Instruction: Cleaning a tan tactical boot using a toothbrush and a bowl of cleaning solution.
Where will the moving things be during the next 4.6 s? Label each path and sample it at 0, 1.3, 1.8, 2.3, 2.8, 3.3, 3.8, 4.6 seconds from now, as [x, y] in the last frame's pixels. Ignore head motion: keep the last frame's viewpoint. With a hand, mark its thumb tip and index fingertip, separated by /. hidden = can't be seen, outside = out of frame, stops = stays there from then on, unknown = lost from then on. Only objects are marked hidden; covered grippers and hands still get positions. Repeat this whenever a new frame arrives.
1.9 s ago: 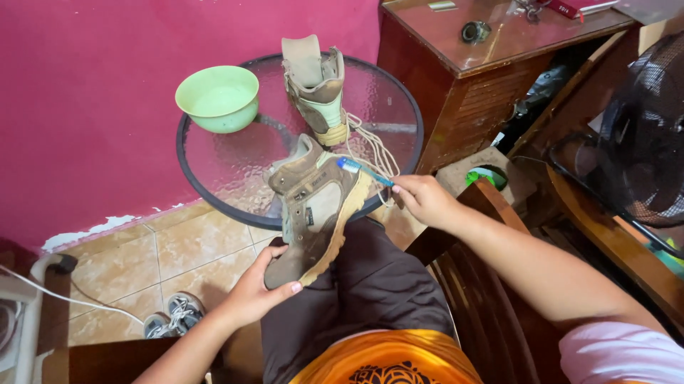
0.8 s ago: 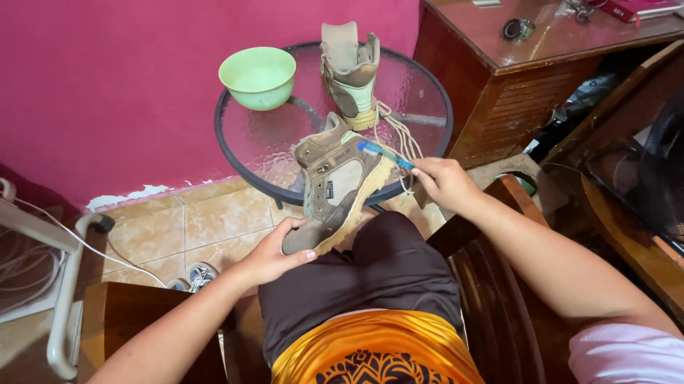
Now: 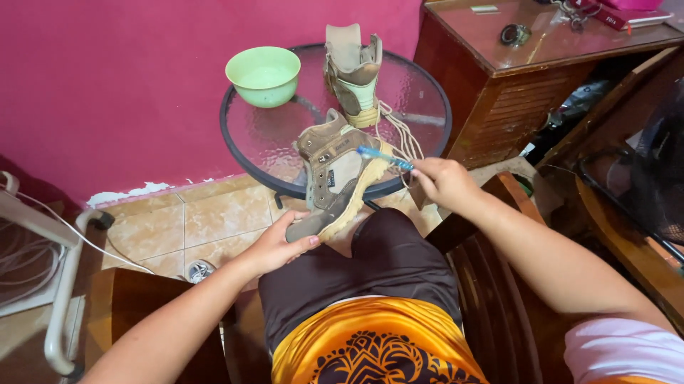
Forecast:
blue toothbrush: [387, 158] [373, 190] [375, 180] [369, 193] [359, 209] [362, 194] [351, 218] [344, 231]
left hand: [317, 239]/[309, 218] [331, 245]/[313, 218] [327, 245]/[309, 216] [328, 247]/[309, 214] [324, 246]/[306, 213] [320, 235]/[309, 203] [330, 236]/[305, 215] [340, 245]/[310, 227]
right hand: [413, 174]/[408, 166] [421, 208]/[394, 196] [420, 203]/[397, 189] [417, 216]/[393, 203] [409, 221]/[383, 214] [410, 205]/[385, 198] [401, 230]/[377, 222] [398, 240]/[371, 234]

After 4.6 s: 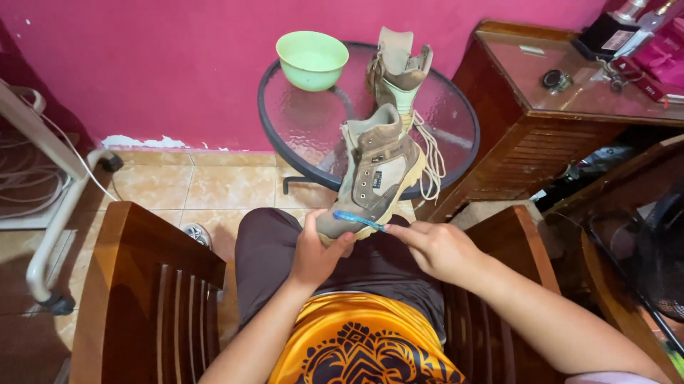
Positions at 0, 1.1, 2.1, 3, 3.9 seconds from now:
blue toothbrush: [361, 221] [356, 215] [385, 186] [426, 140] [411, 176]
left hand: [354, 234]/[327, 211] [357, 239]/[328, 211] [361, 240]/[330, 213] [340, 230]/[318, 206] [347, 225]/[331, 216]
right hand: [412, 242]/[387, 230] [402, 230]/[381, 226] [427, 199]/[415, 191] [445, 166]/[438, 157] [440, 201]/[432, 195]

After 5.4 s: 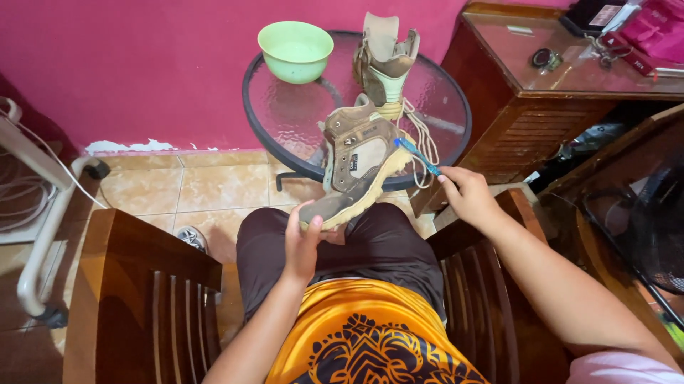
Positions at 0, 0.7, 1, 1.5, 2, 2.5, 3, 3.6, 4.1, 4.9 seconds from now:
blue toothbrush: [420, 157] [431, 152] [430, 154] [407, 176] [420, 150] [403, 165] [362, 210] [364, 210] [386, 188] [388, 194]
left hand: [318, 217]/[311, 201] [312, 215]/[304, 199] [306, 214]/[299, 201] [306, 214]/[302, 202] [306, 214]/[301, 200] [305, 212]/[298, 199] [303, 212]/[303, 198] [303, 217]/[305, 200] [329, 217]/[309, 198] [311, 216]/[301, 201]
right hand: [440, 179]/[433, 172] [452, 176]/[445, 171] [451, 178]/[443, 172] [433, 194]/[424, 187] [440, 175]/[433, 169] [421, 193]/[415, 185] [392, 229]/[386, 219] [391, 221]/[386, 214] [420, 199]/[411, 191] [416, 203]/[406, 197]

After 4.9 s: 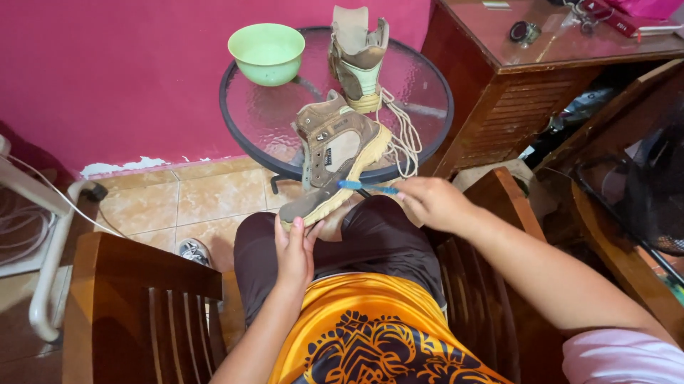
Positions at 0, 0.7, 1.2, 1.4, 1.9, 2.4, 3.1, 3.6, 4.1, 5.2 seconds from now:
blue toothbrush: [371, 188] [385, 169] [400, 143] [381, 167] [384, 162] [400, 139] [383, 162] [354, 187] [340, 219] [403, 138]
left hand: [297, 218]/[287, 204] [298, 219]/[289, 205] [299, 219]/[290, 204] [299, 219]/[289, 204] [301, 219]/[290, 204] [305, 217]/[293, 201] [295, 221]/[295, 201] [305, 224]/[302, 204] [309, 227]/[306, 207] [297, 218]/[286, 204]
right hand: [400, 194]/[390, 188] [411, 183]/[404, 179] [424, 165]/[418, 158] [407, 185]/[400, 179] [411, 178]/[405, 172] [420, 163]/[415, 156] [410, 186]/[404, 178] [399, 222]/[378, 203] [392, 238]/[368, 224] [432, 165]/[419, 147]

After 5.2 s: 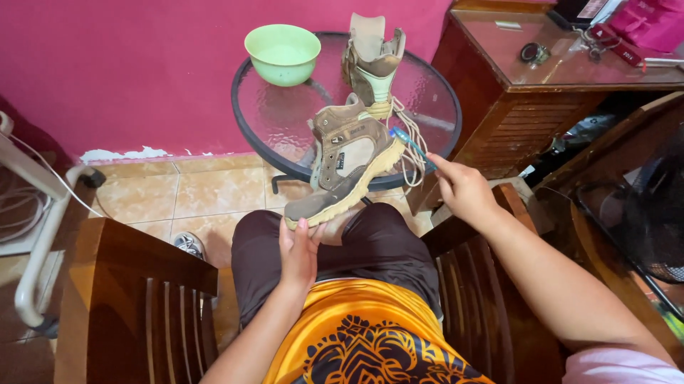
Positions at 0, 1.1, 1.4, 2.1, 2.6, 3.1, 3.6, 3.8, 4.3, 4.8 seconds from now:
tan tactical boot: [346, 162] [348, 165] [348, 164] [346, 161] [347, 161] [346, 161] [348, 162] [352, 161] [355, 159] [370, 166]
blue toothbrush: [414, 147] [381, 178] [357, 207] [416, 148] [367, 195] [349, 223] [355, 198] [381, 174] [377, 178] [371, 208]
left hand: [302, 219]/[292, 204] [318, 217]/[290, 206] [312, 216]/[289, 206] [301, 221]/[292, 207] [308, 220]/[304, 204] [313, 223]/[303, 204] [292, 223]/[313, 198] [316, 225]/[321, 201] [315, 224]/[322, 200] [335, 234]/[326, 204]
right hand: [440, 176]/[429, 158] [422, 203]/[403, 185] [402, 231]/[382, 216] [437, 176]/[425, 157] [410, 220]/[390, 207] [401, 233]/[375, 225] [403, 221]/[382, 208] [422, 206]/[403, 190] [422, 209]/[403, 193] [418, 232]/[396, 219]

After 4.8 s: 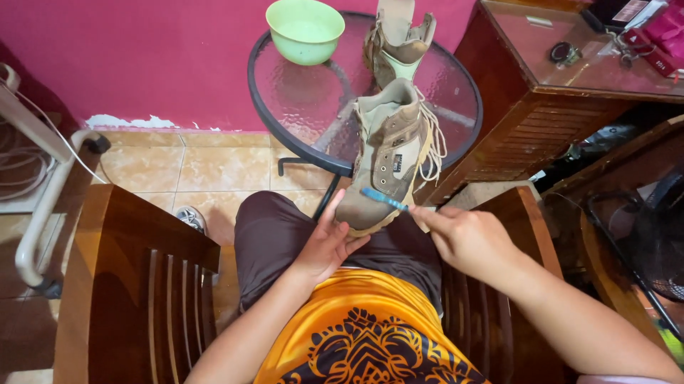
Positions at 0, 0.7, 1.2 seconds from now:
blue toothbrush: [386, 201] [376, 205] [368, 198]
left hand: [345, 224]/[337, 191] [358, 229]/[335, 184] [363, 231]/[332, 186]
right hand: [433, 229]/[410, 214] [425, 231]/[401, 218] [415, 224]/[397, 213]

